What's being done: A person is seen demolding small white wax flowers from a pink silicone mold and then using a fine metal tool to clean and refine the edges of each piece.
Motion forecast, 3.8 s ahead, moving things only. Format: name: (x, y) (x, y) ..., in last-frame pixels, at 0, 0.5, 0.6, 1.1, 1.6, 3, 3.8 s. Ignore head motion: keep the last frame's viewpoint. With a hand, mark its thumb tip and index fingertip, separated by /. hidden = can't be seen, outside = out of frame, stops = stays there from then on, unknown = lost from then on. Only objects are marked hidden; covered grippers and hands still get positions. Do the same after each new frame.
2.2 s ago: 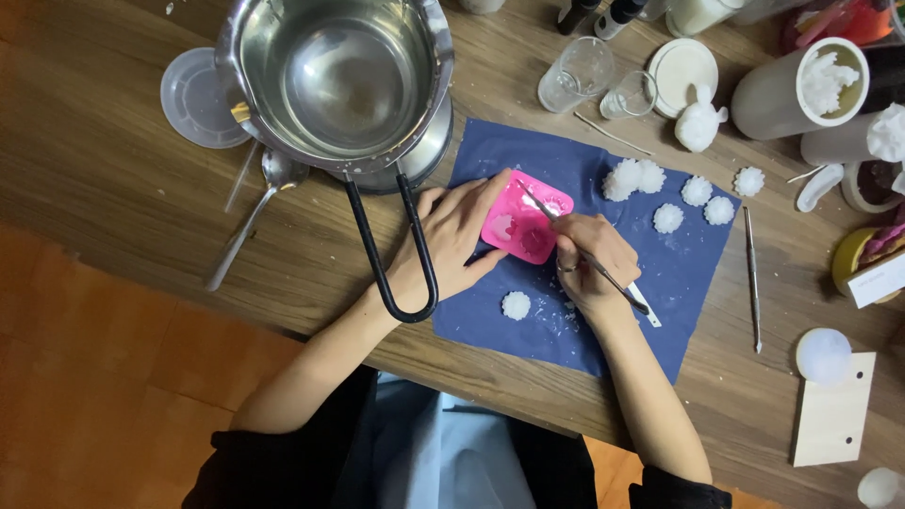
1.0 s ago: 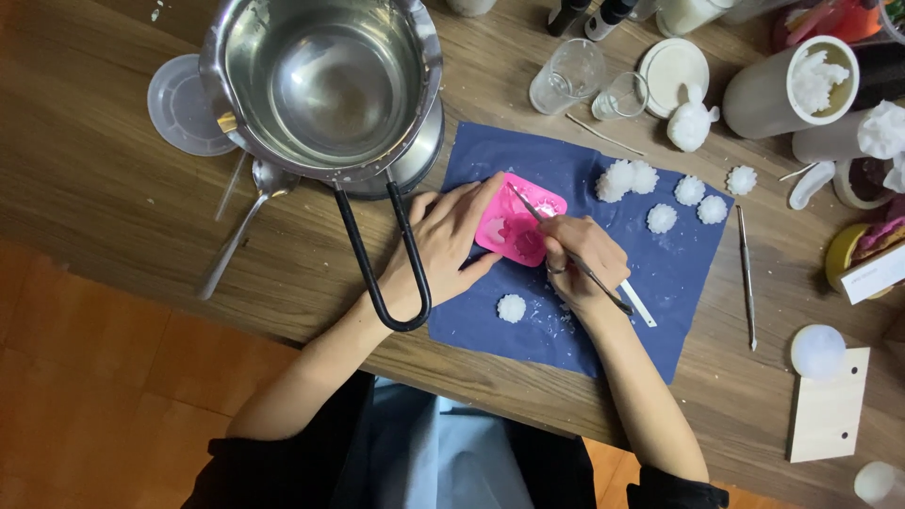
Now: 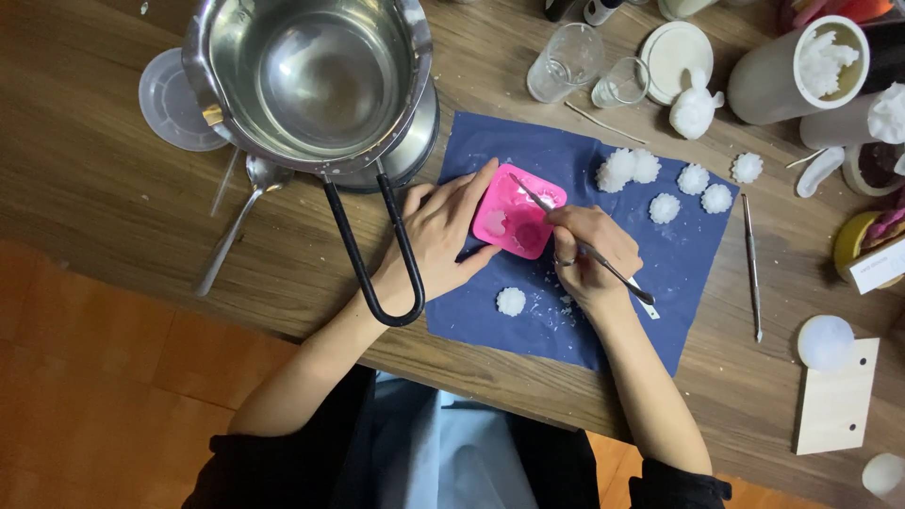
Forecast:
double-ended metal sculpting tool: (581, 242) (575, 242) (609, 259) (687, 311) (610, 349) (567, 285) (549, 296)
left hand: (499, 245)/(494, 160) (499, 245)/(494, 161) (499, 247)/(493, 161) (493, 245)/(489, 170) (451, 269)/(457, 262) (459, 269)/(460, 258) (463, 272)/(461, 258)
right hand: (553, 230)/(552, 222) (549, 227)/(546, 222) (567, 236)/(564, 225) (686, 306)/(672, 293) (594, 342)/(586, 326) (544, 274)/(543, 263) (529, 286)/(530, 275)

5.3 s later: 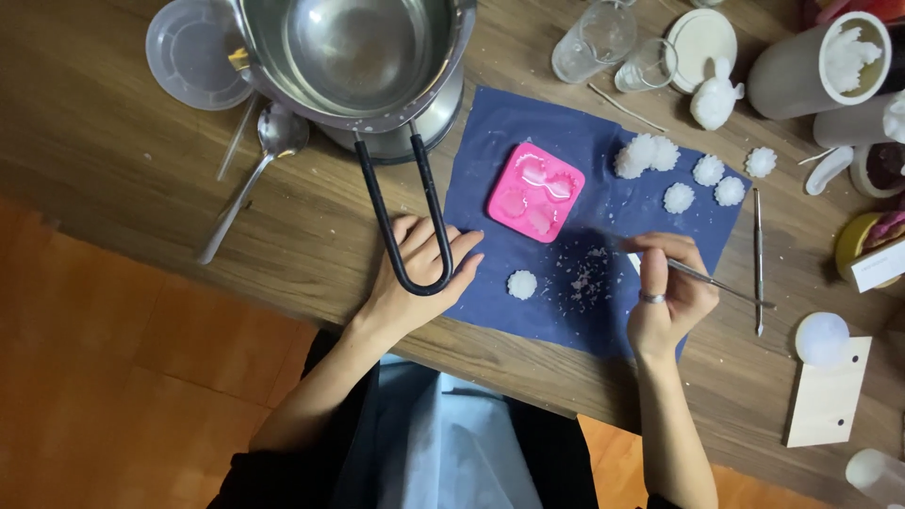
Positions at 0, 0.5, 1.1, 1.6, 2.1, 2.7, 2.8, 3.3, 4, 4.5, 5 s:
double-ended metal sculpting tool: (693, 274) (662, 333) (716, 400) (778, 359) (702, 350) (702, 364) stops
small white wax flower: (629, 163) (629, 163) (629, 163) (629, 163) (629, 163) (629, 163) (629, 163) (629, 163) (644, 166) (657, 223) (647, 250)
left hand: (479, 252)/(478, 239) (541, 324)/(555, 313) (618, 383)/(619, 391) (611, 287)/(614, 292) (619, 256)/(602, 262) (570, 272)/(576, 270) (590, 267)/(582, 268) (616, 183)/(658, 138) (648, 189)/(669, 158) (665, 238)/(702, 214) (651, 264)/(677, 245)
right hand: (653, 248)/(635, 245) (679, 330)/(649, 330) (730, 395)/(698, 386) (779, 386)/(782, 350) (720, 370)/(699, 345) (703, 329)/(697, 325) (717, 297)/(717, 289) (707, 243)/(714, 244) (721, 308)/(733, 292) (718, 284)/(731, 268) (630, 246)/(634, 229)

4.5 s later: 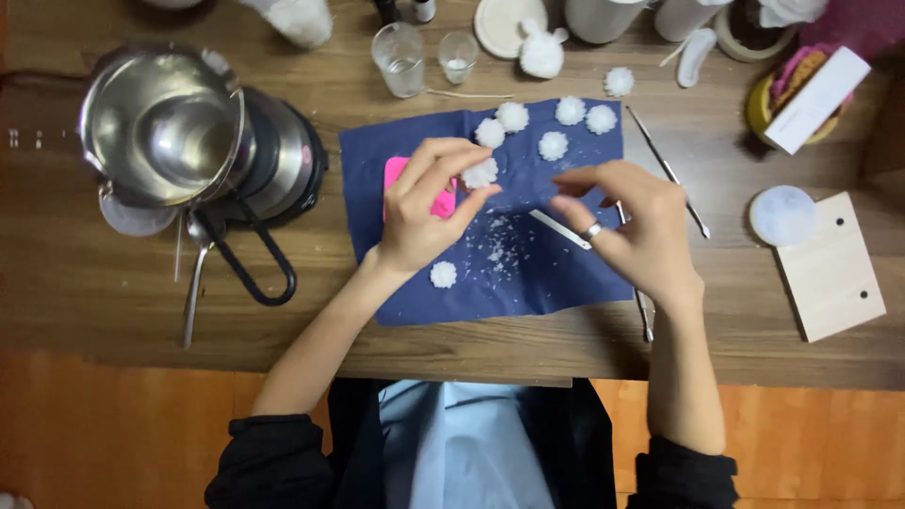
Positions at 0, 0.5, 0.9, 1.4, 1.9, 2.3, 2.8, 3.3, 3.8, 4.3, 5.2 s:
small white wax flower: (479, 174) (502, 199) (522, 141) (484, 136) (478, 141) (474, 144) (479, 144) (515, 78) outside outside outside
small white wax flower: (489, 133) (489, 133) (489, 133) (489, 133) (482, 142) (477, 149) (484, 148) (523, 86) outside outside outside
left hand: (494, 183)/(491, 150) (493, 210)/(494, 184) (464, 192)/(469, 184) (447, 177)/(453, 182) (445, 182)/(452, 182) (451, 189)/(456, 189) (457, 199)/(462, 195) (461, 201)/(468, 198) (464, 198)/(467, 197) (470, 202)/(471, 199) (468, 205)/(474, 203)
right hand: (551, 202)/(554, 184) (493, 202)/(495, 187) (519, 129)/(525, 126) (468, 146)/(481, 112) (498, 146)/(491, 127) (484, 165)/(478, 131) (486, 170)/(476, 131) (516, 110)/(500, 61) outside outside outside

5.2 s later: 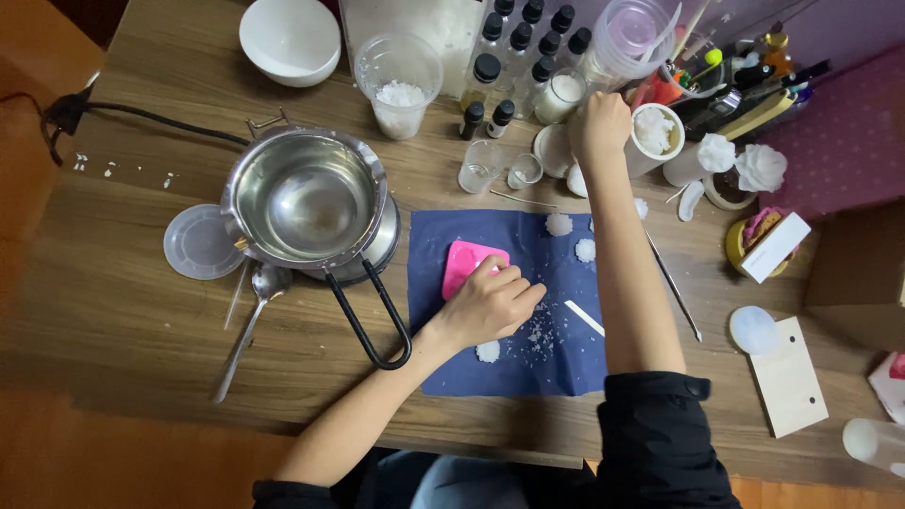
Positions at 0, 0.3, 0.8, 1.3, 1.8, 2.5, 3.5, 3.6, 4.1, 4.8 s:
small white wax flower: (488, 349) (488, 349) (488, 349) (488, 349) (488, 349) (488, 349) (495, 357) (507, 358) (544, 339) (550, 298)
small white wax flower: (594, 114) (598, 115) (669, 144) (671, 146) (698, 140) (678, 136) hidden hidden hidden hidden
left hand: (530, 292)/(536, 292) (532, 294)/(526, 306) (536, 303)/(532, 308) (536, 302)/(533, 306) (535, 304)/(531, 310) (534, 299)/(526, 307) (503, 362)/(507, 360) (516, 362)/(521, 356) (556, 350)/(555, 333) (558, 302)/(561, 278)
right hand: (590, 116)/(593, 113) (599, 118)/(614, 117) (665, 160)/(677, 133) (678, 153)/(682, 138) (690, 138)/(691, 132) (689, 128)/(695, 121) (599, 335)/(602, 325) (600, 335)/(601, 328) (604, 332)/(605, 322) (583, 306)/(585, 305)

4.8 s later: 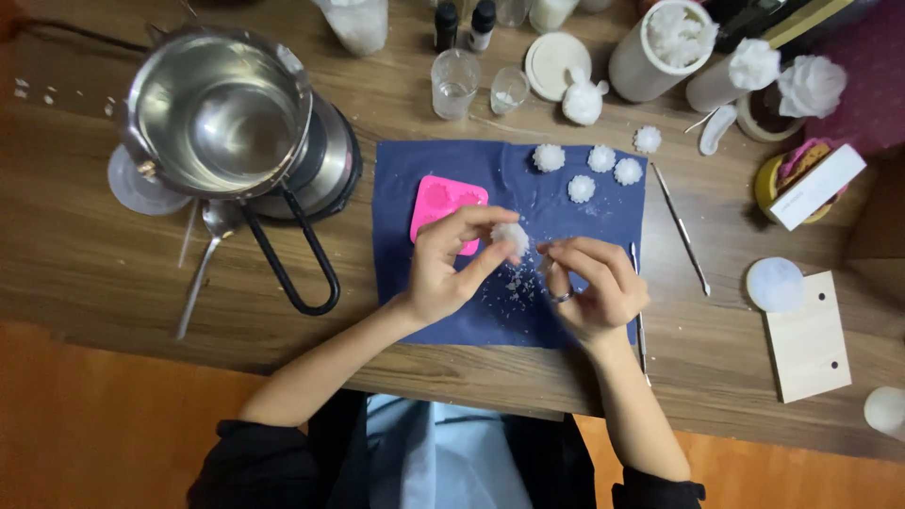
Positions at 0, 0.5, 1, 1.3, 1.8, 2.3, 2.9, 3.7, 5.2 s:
flat metal craft blade: (546, 260) (558, 254) (561, 251) (563, 254) (563, 253) (568, 252) (567, 252) (562, 259) (554, 273)
small white wax flower: (511, 239) (511, 251) (520, 260) (521, 263) (521, 266) (519, 258) (519, 262) (520, 268) (529, 289)
left hand: (513, 242)/(519, 214) (521, 276)/(520, 227) (529, 281)/(535, 238) (531, 282)/(534, 241) (531, 280)/(538, 251) (525, 282)/(528, 242) (520, 266)/(526, 245) (521, 272)/(528, 250) (531, 291)/(536, 273)
right hand: (548, 249)/(552, 248) (556, 264)/(561, 255) (555, 262)/(556, 263) (556, 270)/(555, 265) (555, 268)/(556, 267) (559, 269)/(560, 265) (559, 267)/(559, 263) (558, 277)/(555, 274) (553, 282)/(550, 287)

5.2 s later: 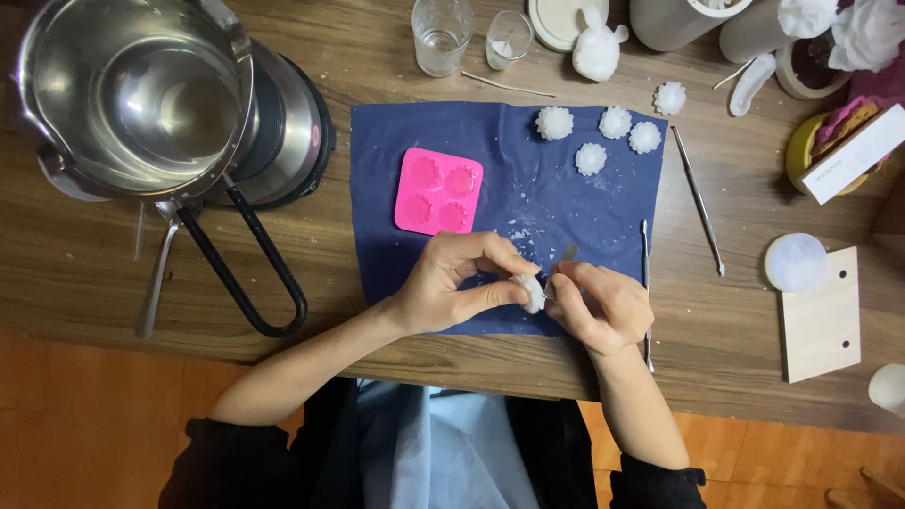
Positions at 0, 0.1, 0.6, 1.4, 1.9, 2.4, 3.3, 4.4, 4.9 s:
flat metal craft blade: (559, 271) (559, 271) (570, 259) (556, 265) (555, 271) (555, 274) hidden (568, 229) (568, 229)
small white wax flower: (529, 293) (530, 292) (525, 264) (525, 267) (525, 270) (526, 271) (512, 238) hidden hidden
left hand: (531, 295)/(537, 274) (533, 297)/(539, 276) (521, 263)/(537, 242) (521, 264)/(536, 246) (523, 273)/(535, 251) (525, 275)/(535, 253) (515, 245)/(521, 213) unknown
right hand: (555, 274)/(552, 282) (554, 270)/(551, 280) (572, 252)/(568, 254) (543, 262)/(542, 258) (544, 262)/(541, 263) (556, 245)/(537, 275) (535, 268)/(544, 264) unknown

